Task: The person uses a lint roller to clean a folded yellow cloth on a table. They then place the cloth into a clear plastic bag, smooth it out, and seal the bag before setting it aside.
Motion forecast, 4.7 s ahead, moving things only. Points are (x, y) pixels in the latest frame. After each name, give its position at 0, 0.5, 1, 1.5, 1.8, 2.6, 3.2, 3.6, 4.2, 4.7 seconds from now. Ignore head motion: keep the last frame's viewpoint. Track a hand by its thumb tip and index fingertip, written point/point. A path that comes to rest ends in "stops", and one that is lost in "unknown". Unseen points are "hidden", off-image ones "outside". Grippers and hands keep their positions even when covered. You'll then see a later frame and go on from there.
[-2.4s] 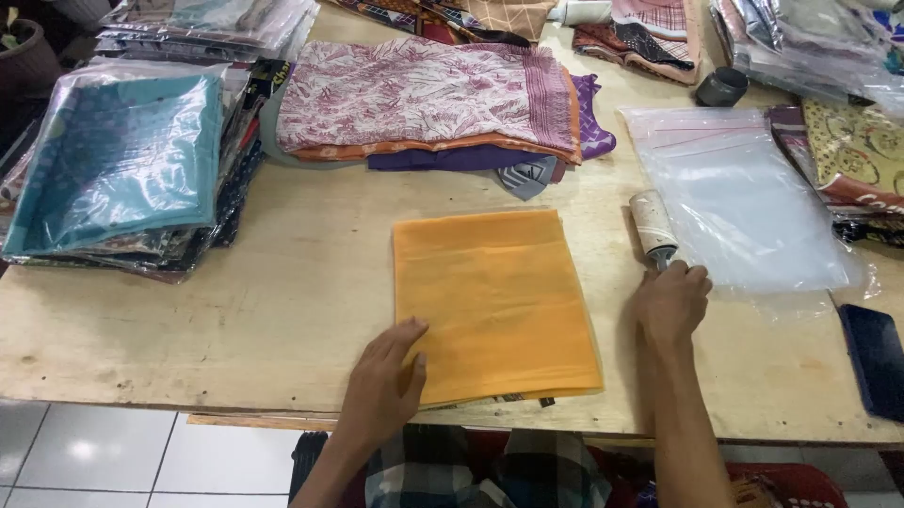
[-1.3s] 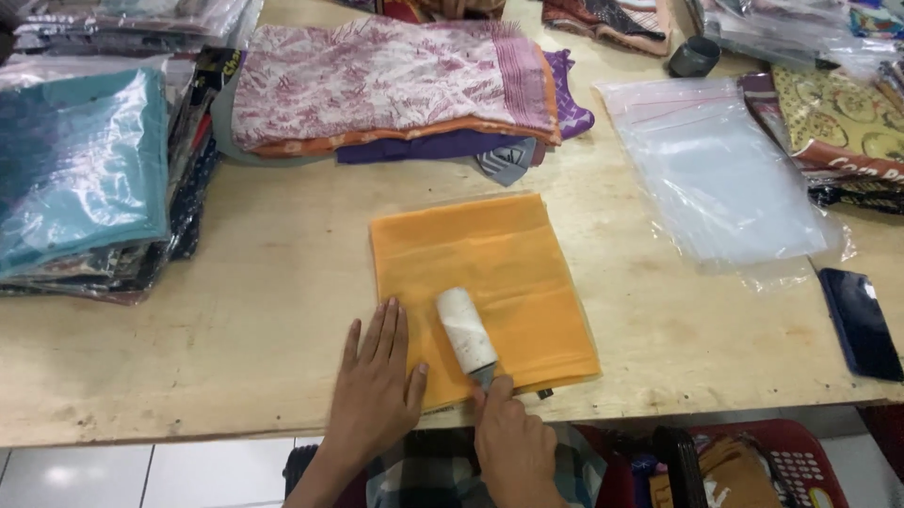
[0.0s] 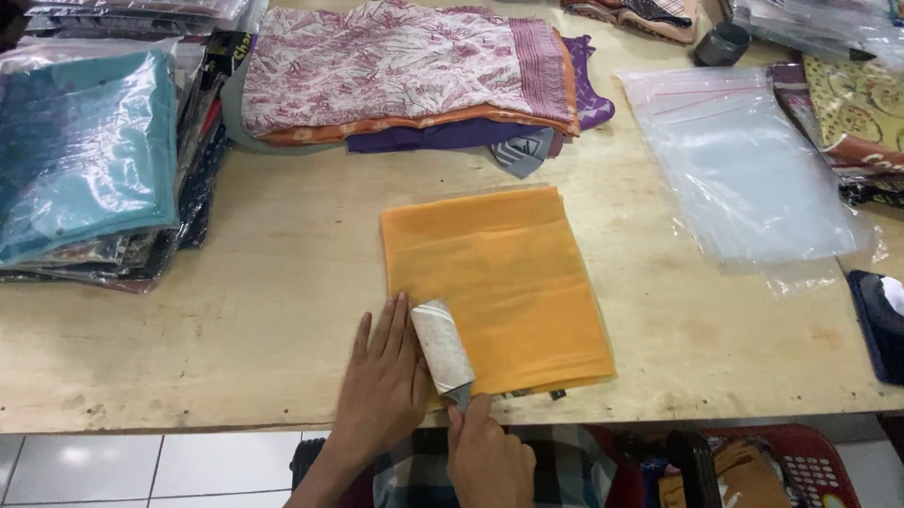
white lint roller: (446, 361) (527, 332) (566, 323) (622, 314) (453, 369) (522, 347) (604, 331) (629, 321) (453, 292) (540, 265)
left hand: (425, 360)/(414, 306) (425, 357)/(413, 300) (428, 358)/(415, 302) (428, 359)/(416, 303) (422, 361)/(418, 305) (454, 373)/(419, 300) (457, 375)/(419, 302) (435, 357)/(418, 306) (435, 299)/(412, 251) (443, 289)/(413, 252)
right hand: (450, 412)/(476, 423) (531, 377)/(554, 398) (564, 374)/(588, 388) (616, 365)/(620, 388) (459, 423)/(484, 429) (528, 398)/(553, 414) (602, 379)/(619, 403) (625, 368)/(633, 392) (453, 333)/(478, 346) (541, 308)/(562, 331)

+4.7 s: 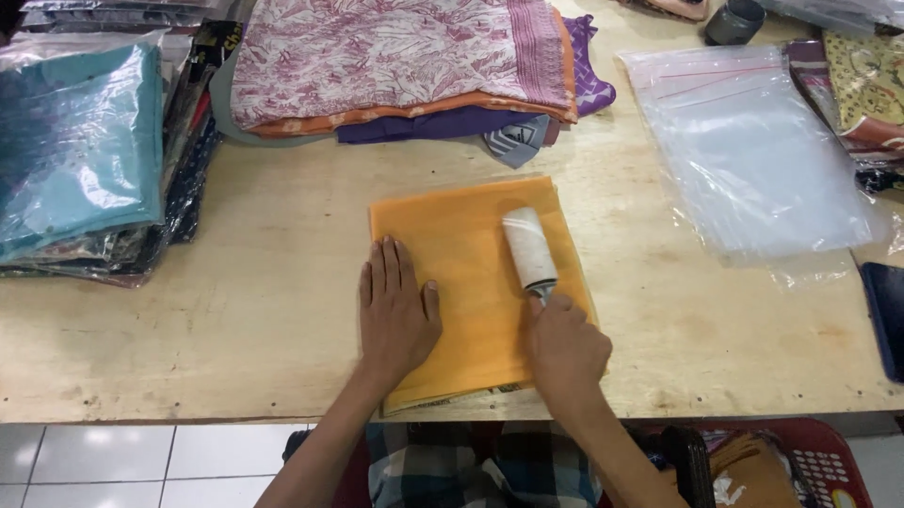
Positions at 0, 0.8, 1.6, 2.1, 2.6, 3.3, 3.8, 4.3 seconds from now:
white lint roller: (533, 260) (542, 236) (515, 201) (595, 191) (420, 231) (528, 200) (553, 198) (454, 224)
left hand: (431, 285)/(401, 247) (423, 266)/(402, 235) (427, 239)/(392, 206) (423, 241)/(392, 206) (420, 263)/(390, 212) (422, 248)/(395, 213) (421, 250)/(396, 213) (385, 247)/(379, 211)
right hand: (533, 304)/(555, 326) (540, 287)/(553, 311) (510, 237)/(536, 255) (593, 227)/(609, 254) (423, 264)/(447, 277) (526, 236)/(547, 260) (551, 229)/(568, 256) (456, 262)/(481, 277)

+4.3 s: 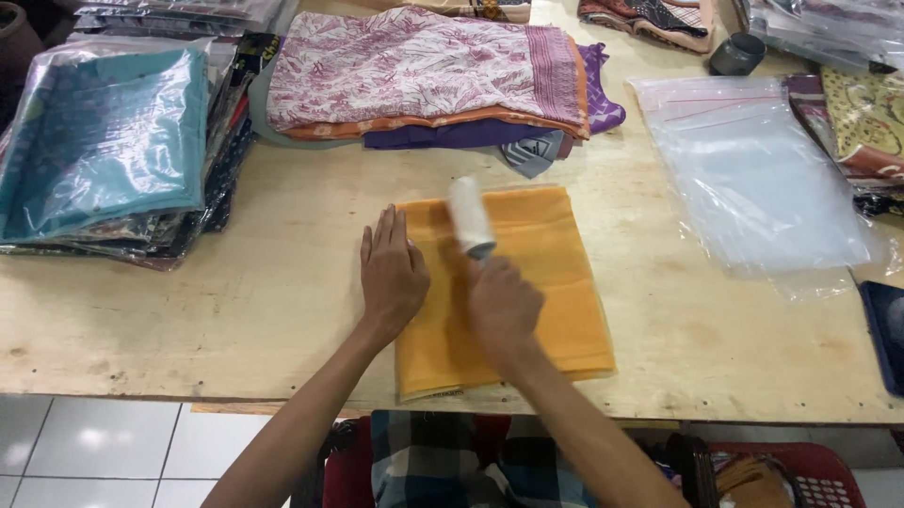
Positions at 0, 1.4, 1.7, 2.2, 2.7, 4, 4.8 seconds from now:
white lint roller: (475, 229) (584, 219) (510, 234) (446, 261) (547, 239) (545, 266) (570, 272)
left hand: (409, 247)/(405, 213) (435, 258)/(418, 220) (402, 244)/(394, 215) (428, 273)/(416, 234) (432, 273)/(415, 236) (444, 300)/(422, 251) (418, 295)/(410, 255)
right hand: (475, 264)/(498, 281) (580, 247)/(597, 279) (511, 272)/(529, 293) (448, 297)/(473, 314) (545, 273)/(565, 299) (547, 299)/(564, 329) (571, 316)/(575, 349)

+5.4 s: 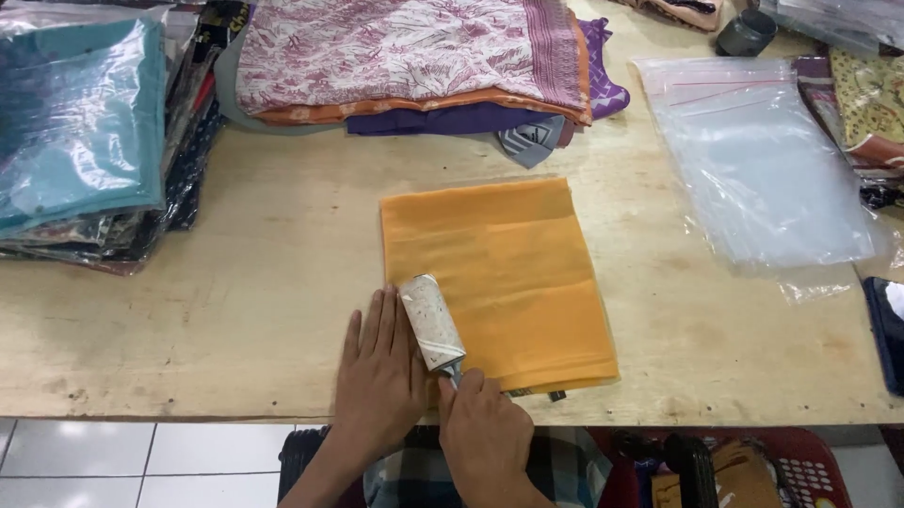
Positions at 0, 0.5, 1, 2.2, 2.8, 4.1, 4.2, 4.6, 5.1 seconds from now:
white lint roller: (438, 336) (502, 310) (583, 294) (455, 363) (590, 325) (493, 354) (506, 352) (571, 332) (641, 325)
left hand: (420, 350)/(402, 297) (424, 350)/(402, 292) (426, 351)/(403, 293) (420, 373)/(409, 315) (419, 374)/(410, 315) (417, 369)/(404, 310) (417, 368)/(404, 309) (419, 368)/(404, 311) (437, 379)/(404, 312)
right hand: (440, 382)/(467, 400) (504, 356)/(530, 379) (578, 337)/(597, 367) (463, 411)/(488, 429) (589, 364)/(606, 403) (501, 404)/(530, 425) (513, 400)/(540, 425) (572, 378)/(591, 411) (637, 364)/(648, 401)

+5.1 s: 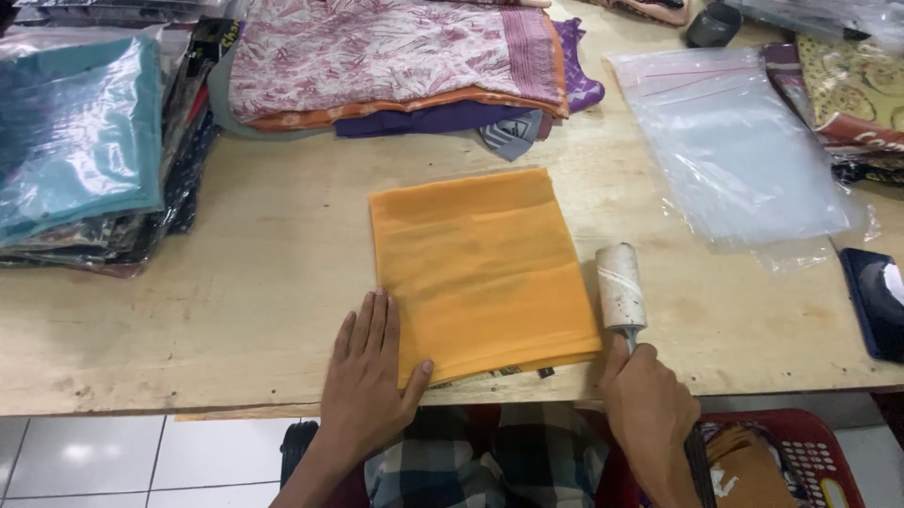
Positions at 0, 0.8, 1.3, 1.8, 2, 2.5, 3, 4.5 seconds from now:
white lint roller: (623, 302) (524, 345) (643, 330) (447, 303) (444, 301) (546, 264) (603, 244) (582, 190)
left hand: (428, 361)/(394, 297) (422, 366)/(405, 304) (423, 366)/(405, 303) (422, 307)/(405, 266) (429, 313)/(405, 265) (433, 312)/(405, 266) (430, 312)/(406, 270) (434, 240)/(399, 204)
right hand: (620, 338)/(634, 375) (527, 393)/(548, 421) (641, 367)/(651, 405) (454, 340)/(480, 364) (451, 341)/(477, 359) (539, 305)/(566, 332) (598, 278)/(615, 315) (583, 218)/(601, 247)

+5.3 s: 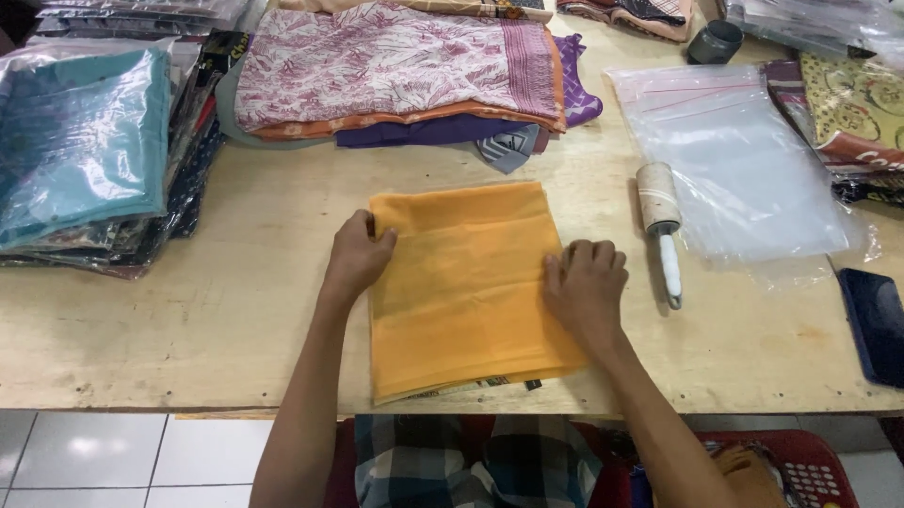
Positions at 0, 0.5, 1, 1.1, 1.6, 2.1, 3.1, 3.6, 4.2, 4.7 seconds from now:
folded yellow cloth: (470, 289) (478, 279) (480, 237) (506, 198) (512, 211) (495, 271) stops
left hand: (398, 235)/(383, 229) (452, 195)/(452, 193) (430, 140)/(434, 160) (452, 106)/(449, 125) (414, 232)/(422, 211) (344, 317)/(385, 311) (493, 215)/(470, 188) (494, 221)/(479, 182) (585, 218)/(589, 174) (721, 146)/(716, 118)
right hand: (552, 259)/(575, 255) (453, 238)/(441, 164) (570, 180)/(584, 192) (600, 150)/(639, 160) (611, 276)/(578, 250) (500, 391)/(506, 372) (547, 240)/(567, 218) (717, 180)/(744, 165) (729, 183)/(742, 170) (812, 189)/(829, 181)

